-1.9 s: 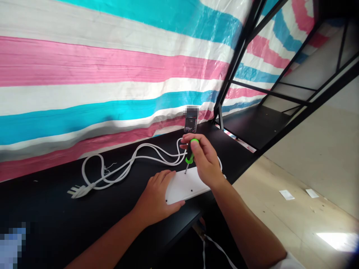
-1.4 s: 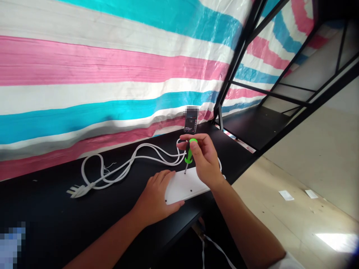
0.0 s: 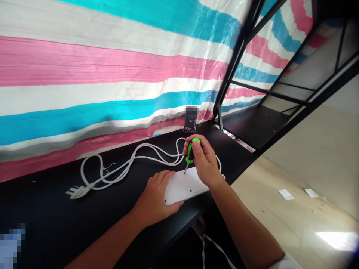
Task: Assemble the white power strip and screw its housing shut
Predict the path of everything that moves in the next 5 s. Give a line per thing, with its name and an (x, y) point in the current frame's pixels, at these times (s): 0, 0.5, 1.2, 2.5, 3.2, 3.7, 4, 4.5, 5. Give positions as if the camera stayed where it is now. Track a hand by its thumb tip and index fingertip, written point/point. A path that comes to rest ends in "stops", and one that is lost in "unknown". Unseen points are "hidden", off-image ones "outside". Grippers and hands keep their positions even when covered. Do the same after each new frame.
green and black screwdriver: (191, 153) (192, 154) (199, 165) (199, 167) (203, 173) (204, 174) (199, 172) (200, 177) (202, 176)
right hand: (194, 141)/(188, 142) (196, 139)/(190, 141) (204, 147)/(196, 152) (209, 153)/(197, 146) (203, 163)/(209, 157) (210, 158)/(208, 155) (198, 165)/(205, 160) (192, 174)/(206, 167) (195, 170)/(208, 163)

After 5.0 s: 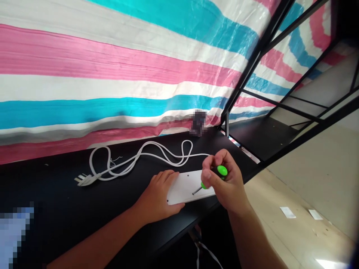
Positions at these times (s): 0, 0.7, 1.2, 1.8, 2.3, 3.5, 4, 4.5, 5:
green and black screwdriver: (210, 179) (203, 173) (202, 177) (208, 179) (206, 178) (181, 162) (179, 160) (171, 162) (177, 159)
white power strip: (194, 185) (192, 186) (192, 186) (192, 187) (191, 186) (191, 189) (191, 188) (189, 189) (186, 195)
left hand: (179, 204)/(180, 176) (179, 204)/(180, 176) (179, 204)/(180, 176) (179, 205)/(180, 176) (179, 205)/(180, 176) (183, 212)/(178, 173) (183, 212)/(177, 173) (184, 198)/(176, 174) (173, 178)/(178, 178)
right hand: (204, 172)/(217, 168) (214, 161)/(201, 157) (213, 164)/(199, 162) (204, 168)/(211, 175) (194, 165)/(202, 175) (172, 141)/(185, 157) (167, 142)/(182, 158) (172, 139)/(167, 148) (180, 145)/(168, 140)

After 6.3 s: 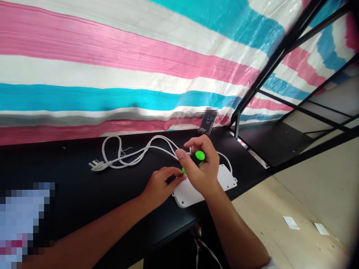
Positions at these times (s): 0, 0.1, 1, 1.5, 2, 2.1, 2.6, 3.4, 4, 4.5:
green and black screwdriver: (191, 164) (190, 164) (183, 161) (183, 158) (183, 159) (183, 159) (185, 160) (186, 160) (181, 160) (184, 159)
right hand: (178, 152)/(186, 150) (181, 152)/(186, 143) (172, 156)/(181, 148) (208, 119)/(203, 122) (213, 106)/(203, 111) (210, 106)/(200, 111) (194, 126)/(195, 122) (204, 121)/(197, 120) (188, 148)/(174, 139) (190, 145)/(174, 145)

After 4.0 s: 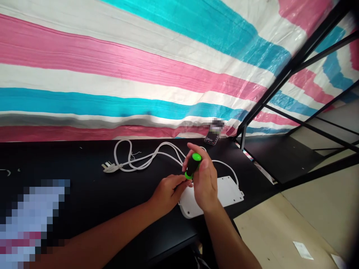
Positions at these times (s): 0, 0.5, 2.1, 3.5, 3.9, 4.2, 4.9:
green and black screwdriver: (191, 168) (194, 167) (193, 169) (197, 165) (216, 177) (214, 180) (205, 185)
white power strip: (218, 194) (218, 194) (224, 192) hidden (208, 193) (204, 193) hidden
left hand: (188, 182)/(190, 188) (189, 182)/(190, 189) (194, 191)/(193, 181) unknown
right hand: (201, 158)/(188, 148) (203, 155)/(187, 154) (195, 160)/(191, 158) (201, 157)/(196, 150) (231, 159)/(217, 158) (230, 165)/(215, 166) (208, 178)/(203, 169)

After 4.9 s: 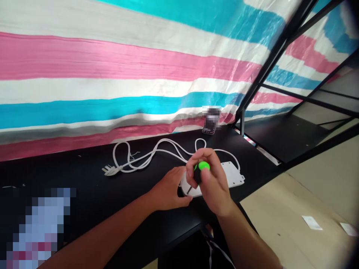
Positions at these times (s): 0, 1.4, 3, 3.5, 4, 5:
right hand: (200, 168)/(195, 161) (203, 169)/(187, 163) (202, 162)/(188, 153) (196, 180)/(210, 161) (221, 148)/(243, 173) (202, 167)/(185, 166)

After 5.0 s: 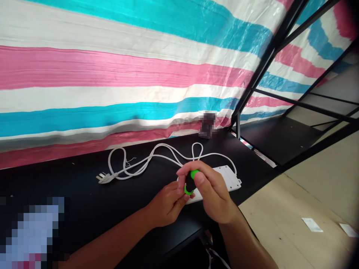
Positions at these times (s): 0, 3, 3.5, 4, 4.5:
green and black screwdriver: (190, 185) (225, 171) (276, 177) (281, 178) (271, 176)
white power strip: (222, 179) (206, 189) (213, 187) (215, 185) (209, 187)
left hand: (189, 198)/(193, 200) (188, 203)/(191, 178) (187, 197)/(192, 175) (186, 197)/(191, 174) (184, 202)/(190, 177)
right hand: (195, 174)/(179, 173) (236, 156)/(221, 161) (296, 162)/(278, 167) (305, 164)/(284, 169) (289, 163)/(274, 168)

